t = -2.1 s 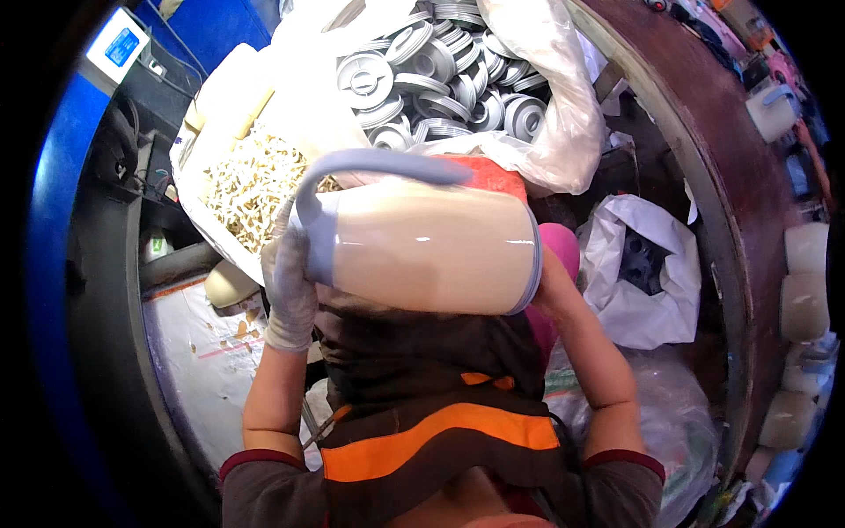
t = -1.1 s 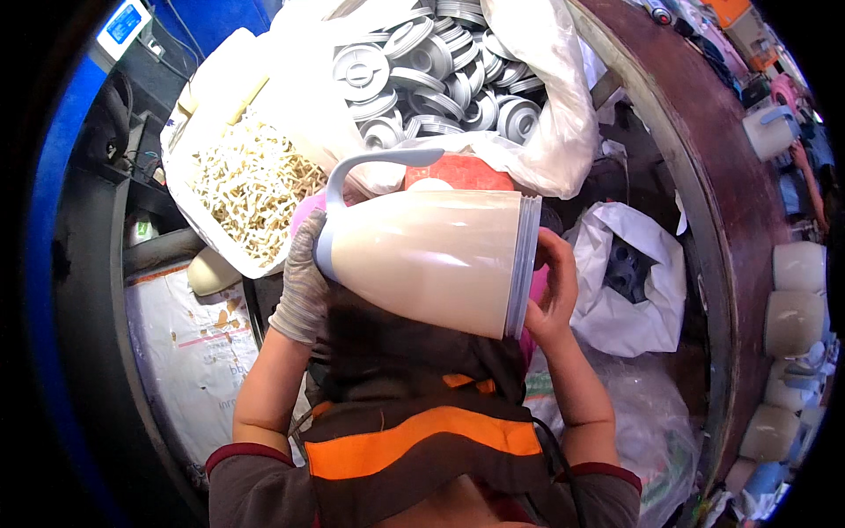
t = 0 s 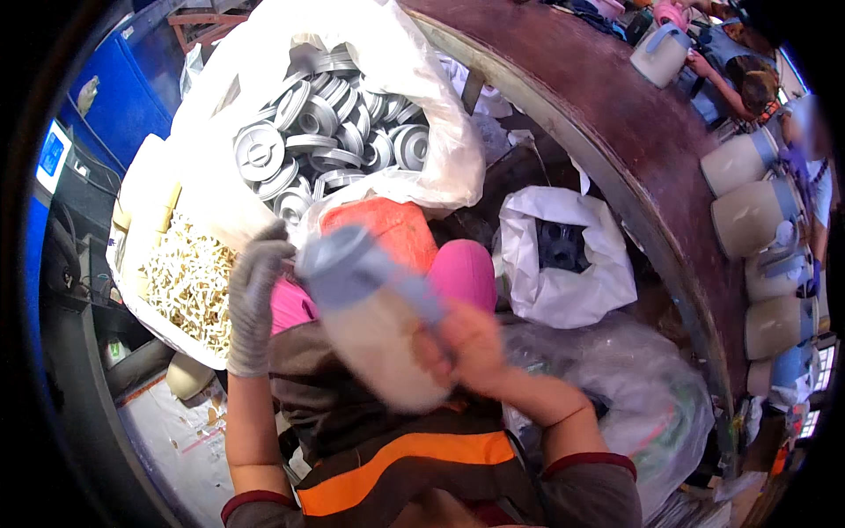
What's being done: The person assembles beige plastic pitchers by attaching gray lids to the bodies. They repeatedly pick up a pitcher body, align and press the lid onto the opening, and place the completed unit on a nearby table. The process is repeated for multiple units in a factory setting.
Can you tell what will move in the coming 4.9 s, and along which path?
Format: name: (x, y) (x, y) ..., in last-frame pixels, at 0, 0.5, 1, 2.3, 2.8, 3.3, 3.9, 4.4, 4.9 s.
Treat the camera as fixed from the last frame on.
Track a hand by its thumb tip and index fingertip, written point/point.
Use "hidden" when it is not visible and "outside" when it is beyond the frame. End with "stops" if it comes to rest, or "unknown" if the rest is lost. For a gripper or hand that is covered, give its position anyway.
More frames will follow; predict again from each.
beige pitcher with gray handle: (376, 323) (695, 122) (660, 85) hidden hidden hidden hidden hidden (657, 63)
gray round base cap: (558, 199) (624, 149) hidden hidden hidden hidden hidden hidden hidden
beige pitcher body: (189, 375) (189, 375) (179, 379) (237, 350) (331, 375) (329, 361) (394, 362) (379, 358) (352, 365)
gray pitcher top with spout and handle: hidden hidden hidden hidden hidden hidden hidden (542, 439) (543, 318)
left hand: (272, 252)/(288, 245) (214, 308)/(224, 298) (186, 381)/(177, 379) (234, 287)/(268, 269) (354, 330)/(349, 336) (267, 273)/(259, 255) (321, 310)/(341, 299) (334, 309)/(351, 302) (360, 309)/(381, 300)
right hand: (449, 316)/(418, 324) (774, 157)/(756, 137) (668, 108)/(680, 96) (390, 326)/(376, 311) (367, 352)/(352, 323) (374, 324)/(377, 316) (545, 429)/(556, 429) (536, 462)/(544, 448) (552, 312)/(553, 292)

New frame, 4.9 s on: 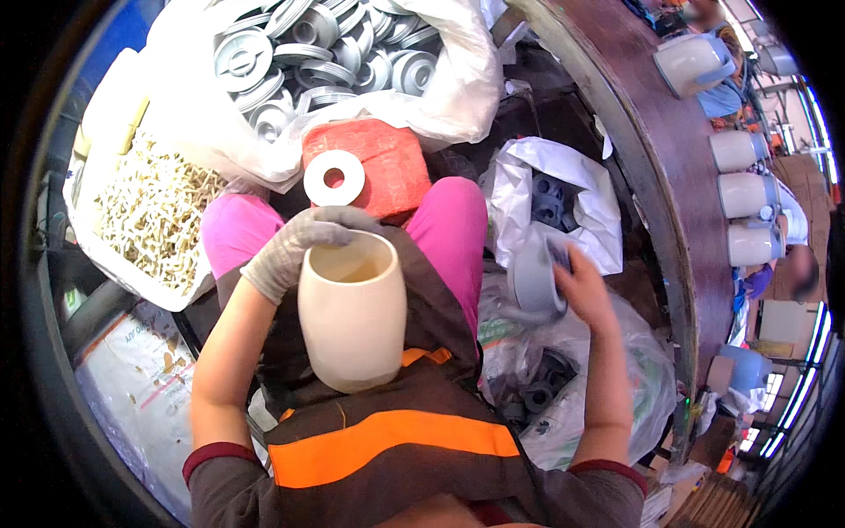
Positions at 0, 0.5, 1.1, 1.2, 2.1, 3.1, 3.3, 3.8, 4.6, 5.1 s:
beige pitcher body: (351, 312) (328, 328) (342, 317) (346, 313) (347, 329) (378, 330) (375, 331) (374, 337) (379, 343) (386, 337)
gray pitcher top with spout and handle: (536, 275) (370, 254) (335, 218) (330, 209) (329, 243) (359, 252) (354, 255) (349, 259) (356, 259) (382, 252)
left hand: (348, 240)/(372, 231) (306, 249)/(331, 231) (273, 206)/(316, 203) (272, 204)/(313, 201) (306, 270)/(326, 231) (355, 288)/(363, 231) (350, 294)/(355, 233) (345, 303)/(351, 236) (358, 299)/(360, 238) (359, 269)/(371, 233)
right hand: (548, 270)/(549, 250) (397, 248)/(392, 208) (384, 203)/(372, 194) (375, 197)/(364, 193) (370, 222)/(358, 206) (398, 260)/(378, 234) (395, 270)/(366, 230) (390, 293)/(356, 235) (390, 283)/(366, 252) (415, 280)/(388, 245)

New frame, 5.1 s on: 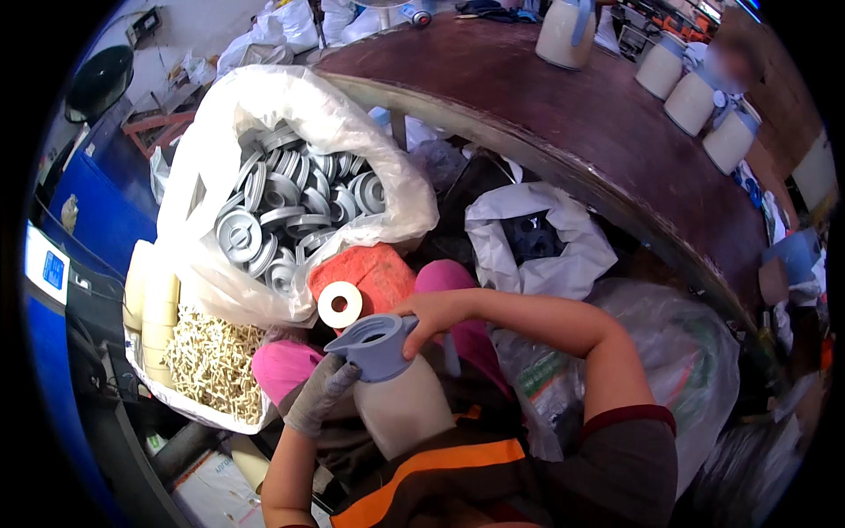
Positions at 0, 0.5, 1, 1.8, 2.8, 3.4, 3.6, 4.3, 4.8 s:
beige pitcher body: (403, 407) (414, 397) (426, 380) (341, 302) (351, 305) (404, 341) (394, 348) (306, 383) (285, 353)
gray pitcher top with spout and handle: (376, 346) (414, 320) (431, 301) (332, 260) (349, 266) (364, 274) (349, 290) (248, 396) (241, 404)
white plastic ring: (339, 304) (339, 304) (333, 302) (265, 244) (324, 254) (324, 287) (325, 295) stops
left hand: (354, 362)/(367, 335) (324, 304)/(322, 293) (348, 309)/(322, 285) (290, 249)/(254, 209) (340, 256)/(318, 210) (349, 291)/(335, 266) (319, 286)/(320, 275) (233, 385)/(253, 378) (222, 402)/(230, 387)
right hand: (408, 358)/(386, 340) (439, 325)/(426, 311) (451, 297)/(450, 300) (352, 278)/(344, 234) (375, 265)/(376, 244) (415, 251)/(417, 252) (387, 266)/(390, 265) (295, 258)/(304, 247) (348, 307)/(344, 285)

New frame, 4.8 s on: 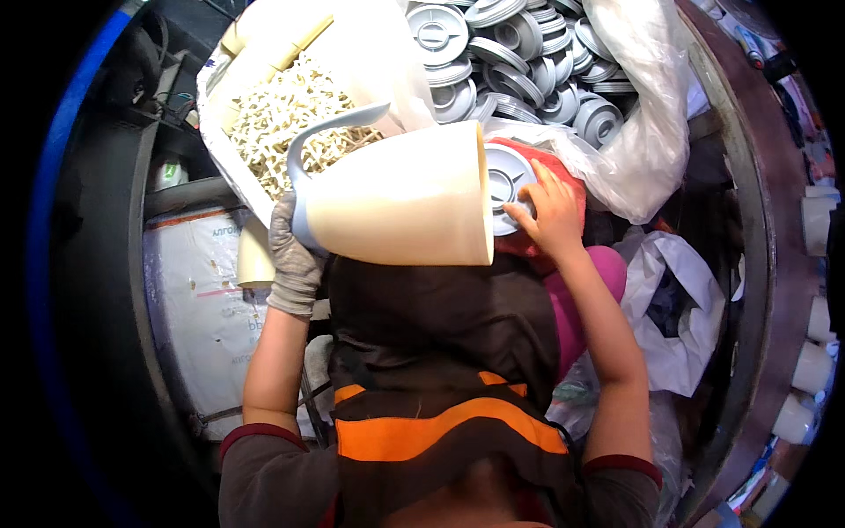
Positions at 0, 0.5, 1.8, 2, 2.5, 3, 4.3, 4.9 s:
beige pitcher body: (403, 198) (375, 177) (513, 255) (533, 270) (522, 258) (648, 348) hidden hidden
gray pitcher top with spout and handle: (304, 214) (282, 221) (383, 238) (405, 242) (407, 232) (748, 257) hidden hidden
gray round base cap: (504, 189) (527, 171) (607, 280) (616, 296) (606, 290) (570, 415) hidden hidden
beige pitcher body: (255, 253) (255, 253) (255, 253) (255, 253) (255, 253) (255, 253) (241, 215) (447, 363)
left hand: (282, 200)/(304, 186) (263, 208)/(289, 188) (361, 223)/(399, 203) (376, 220)/(409, 205) (393, 201)/(436, 196) (447, 189)/(459, 164) (206, 243)/(220, 225) (482, 331)/(485, 309)
right hand: (508, 210)/(525, 189) (534, 177)/(539, 152) (668, 307)/(654, 230) (669, 294)/(638, 224) (678, 272)/(665, 239) (746, 421)/(722, 389) (505, 233)/(499, 221) (480, 361)/(496, 278)

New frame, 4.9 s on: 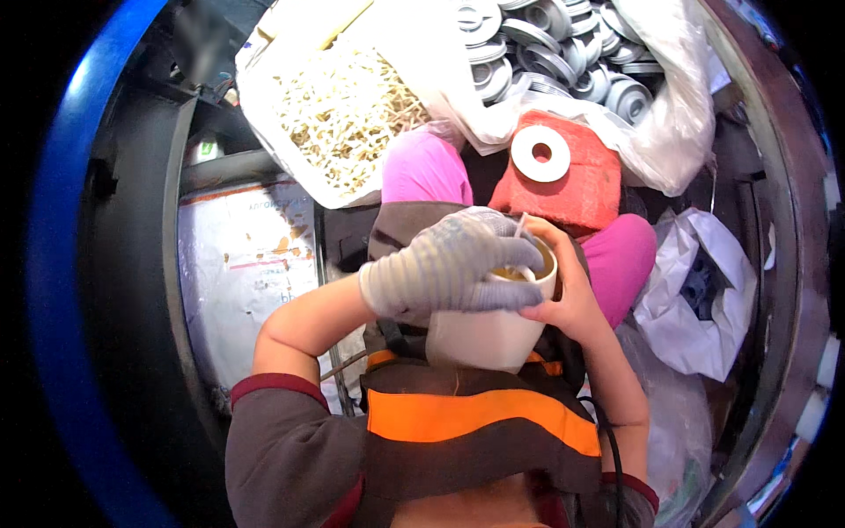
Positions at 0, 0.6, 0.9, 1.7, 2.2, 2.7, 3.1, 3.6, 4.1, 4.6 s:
beige pitcher body: (486, 317) (508, 300) (499, 308) (518, 313) (530, 334) (488, 305) (491, 305) (498, 311) (509, 317) (519, 322)
gray pitcher top with spout and handle: hidden hidden hidden (615, 443) (562, 261) (556, 237) (535, 227) (535, 237) (524, 240) (525, 244)
left hand: (523, 274)/(526, 254) (444, 175)/(449, 131) (499, 197)/(519, 220) (519, 226)/(535, 231) (544, 189)/(578, 217) (489, 164)/(542, 208) (484, 160)/(535, 193) (515, 220)/(538, 214) (516, 237)/(527, 214) (516, 247)/(524, 216)
right hand: (520, 311)/(535, 230) (539, 282)/(555, 249) (636, 348)/(636, 351) (601, 436)/(608, 428) (610, 243)/(605, 204) (600, 252)/(601, 215) (584, 235)/(580, 217) (576, 249)/(577, 228) (569, 250)/(570, 228) (566, 255)/(565, 230)

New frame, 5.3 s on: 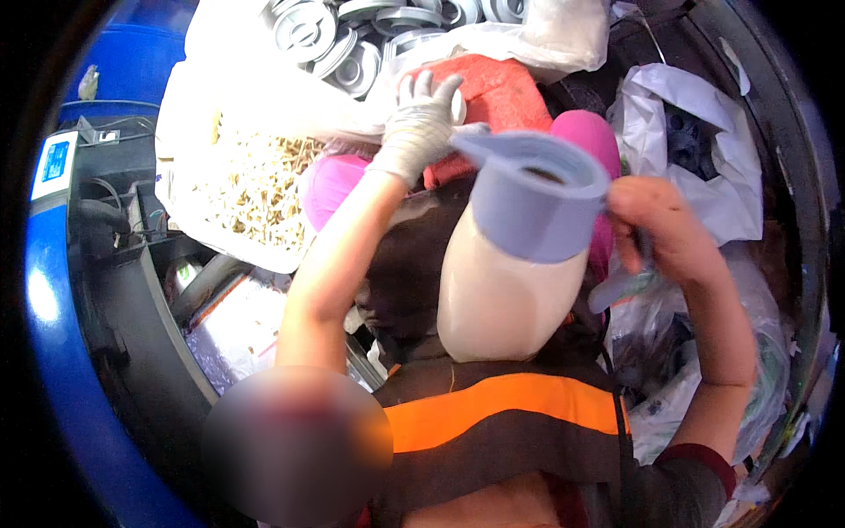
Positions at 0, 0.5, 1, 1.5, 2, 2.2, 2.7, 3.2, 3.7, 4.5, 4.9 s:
white plastic ring: (449, 104) outside outside (468, 29) (392, 46) (404, 60) (437, 100) stops
beige pitcher body: (504, 290) (463, 123) (462, 129) (473, 133) (511, 152) (507, 204) (387, 179) (324, 171) (332, 164) (351, 190) (375, 187)
gray pitcher top with spout and handle: (539, 194) (444, 61) (425, 68) (501, 96) (516, 46) (475, 98) (298, 185) (257, 234) (270, 237) (287, 241) (253, 239)
gray round base cap: hidden hidden hidden hidden hidden hidden (392, 49) (400, 33) (430, 101) (432, 148) (489, 148)
left hand: (469, 125)/(445, 76) (422, 4)/outside outside (498, 50)/outside (417, 39)/(401, 20) (452, 66)/(451, 57) (294, 178)/(314, 172) (234, 234)/(253, 211) (245, 228)/(264, 206) (261, 219)/(283, 202) (232, 239)/(250, 202)
right hand: (616, 188)/(627, 230) (491, 82)/(491, 62) (505, 117)/(525, 97) (510, 122)/(531, 104) (604, 66)/(585, 70) (568, 77)/(556, 91) (390, 49)/(414, 45) (432, 70)/(440, 51) (438, 107)/(440, 71) (457, 189)/(424, 107) (459, 134)/(438, 150)

